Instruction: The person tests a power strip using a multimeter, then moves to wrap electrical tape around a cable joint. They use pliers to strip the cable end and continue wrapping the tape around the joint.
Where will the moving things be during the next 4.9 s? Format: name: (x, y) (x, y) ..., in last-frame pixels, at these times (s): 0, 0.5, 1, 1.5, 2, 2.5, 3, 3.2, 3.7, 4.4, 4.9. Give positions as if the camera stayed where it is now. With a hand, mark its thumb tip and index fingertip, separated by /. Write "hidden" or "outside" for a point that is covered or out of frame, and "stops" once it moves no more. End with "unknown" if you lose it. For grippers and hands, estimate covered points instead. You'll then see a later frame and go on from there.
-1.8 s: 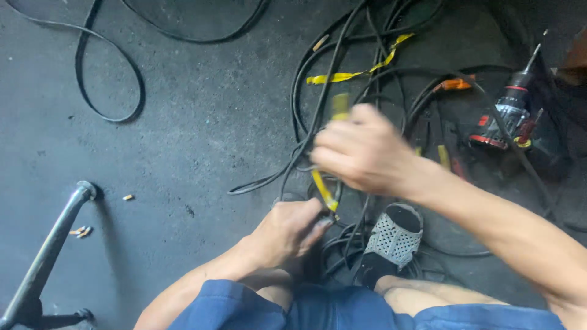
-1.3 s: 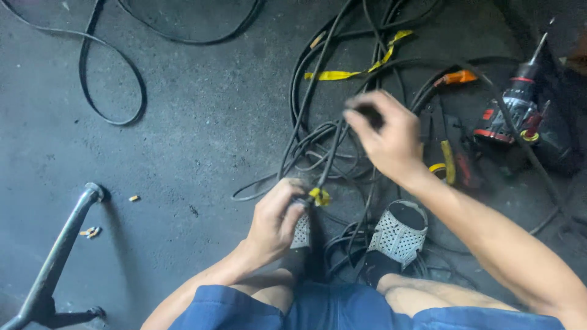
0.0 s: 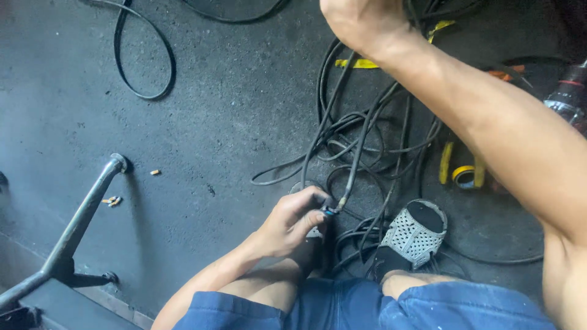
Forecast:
yellow tape strip: (299, 13) outside outside stops
black cable with blue wire ends: (306, 179) (296, 181) (283, 171) (330, 182) (390, 189) (387, 174) (392, 173) (392, 185) (392, 179) (359, 160) (337, 114)
black cable with worn pale tip: (349, 185) (326, 163) (313, 157) (375, 186) (443, 200) (436, 203) (431, 211) (430, 223) (429, 219) (387, 194) (360, 151)
yellow tape roll: (464, 177) (464, 177) (464, 177) (464, 177) (464, 177) (464, 177) (455, 179) (455, 181) (453, 186) stops
left hand: (327, 217)/(328, 207) (286, 187)/(300, 183) (268, 174)/(281, 173) (325, 187)/(329, 187) (387, 194)/(397, 197) (390, 178)/(392, 186) (396, 176)/(395, 186) (394, 185)/(391, 194) (397, 186)/(391, 195) (365, 159)/(348, 173) (343, 107)/(338, 110)

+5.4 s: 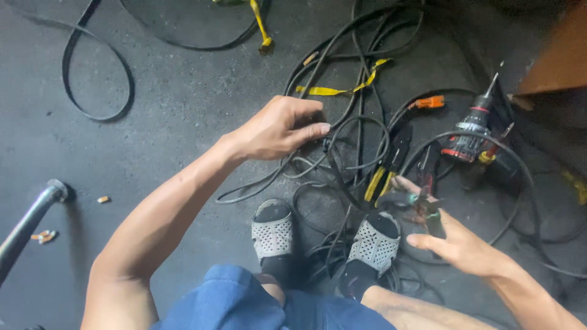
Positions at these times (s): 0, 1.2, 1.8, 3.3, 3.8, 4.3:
black cable with blue wire ends: (323, 138) (331, 179) (323, 178) (290, 186) stops
black cable with worn pale tip: (336, 171) (346, 208) (335, 210) (343, 210) (337, 204) (337, 201)
green-handled cutting pliers: (426, 209) (387, 178) (384, 184) (376, 186) (358, 182) (360, 179)
left hand: (330, 129)/(314, 128) (344, 162)/(328, 169) (349, 173)/(343, 165) (351, 208)/(351, 204) (343, 193)/(343, 202) (346, 193)/(346, 199)
right hand: (408, 240)/(399, 183) (425, 198)/(393, 139) (413, 195)/(399, 152) (390, 199)/(391, 174) (358, 189)/(374, 173) (363, 181)/(375, 164)

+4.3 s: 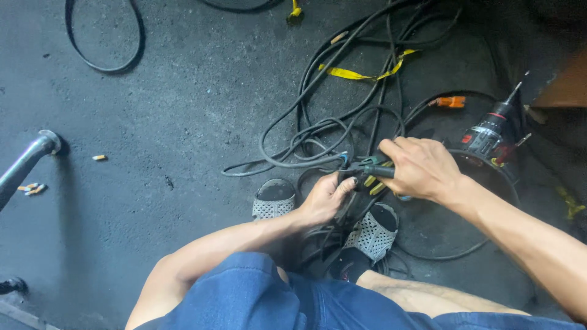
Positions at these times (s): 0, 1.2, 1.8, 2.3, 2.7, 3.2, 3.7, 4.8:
black cable with blue wire ends: (328, 159) (382, 150) (394, 164) (369, 156) (383, 155) (380, 151) (385, 153) (387, 156)
black cable with worn pale tip: (347, 188) (405, 295) stops
green-handled cutting pliers: (372, 169) (411, 183) (383, 194) (365, 191) (379, 182) (373, 186) (408, 176) (435, 197)
left hand: (355, 181)/(353, 187) (360, 170)/(354, 171) (368, 175)/(363, 169) (347, 165)/(344, 161) (357, 167)/(359, 158) (354, 167)/(358, 155) (353, 167)/(358, 163) (357, 176)/(361, 177)
right hand: (375, 171)/(390, 155) (407, 201)/(404, 175) (378, 209)/(384, 180) (361, 195)/(367, 182) (379, 194)/(388, 178) (367, 189)/(376, 178) (375, 186)/(404, 158) (430, 215)/(418, 161)

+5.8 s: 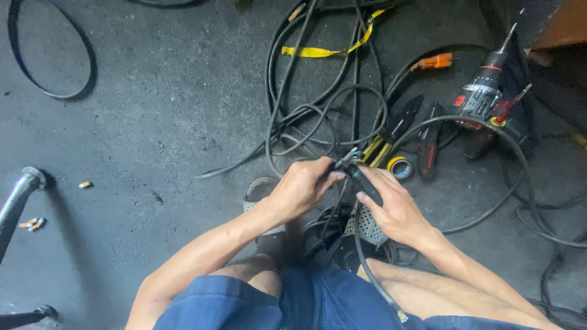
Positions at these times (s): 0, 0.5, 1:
green-handled cutting pliers: (362, 182) (350, 178) (351, 178)
left hand: (342, 175)/(330, 172) (337, 168)/(321, 168) (329, 170)/(320, 167)
right hand: (360, 196)/(361, 166) (341, 188)/(348, 157) (343, 187)/(349, 156)

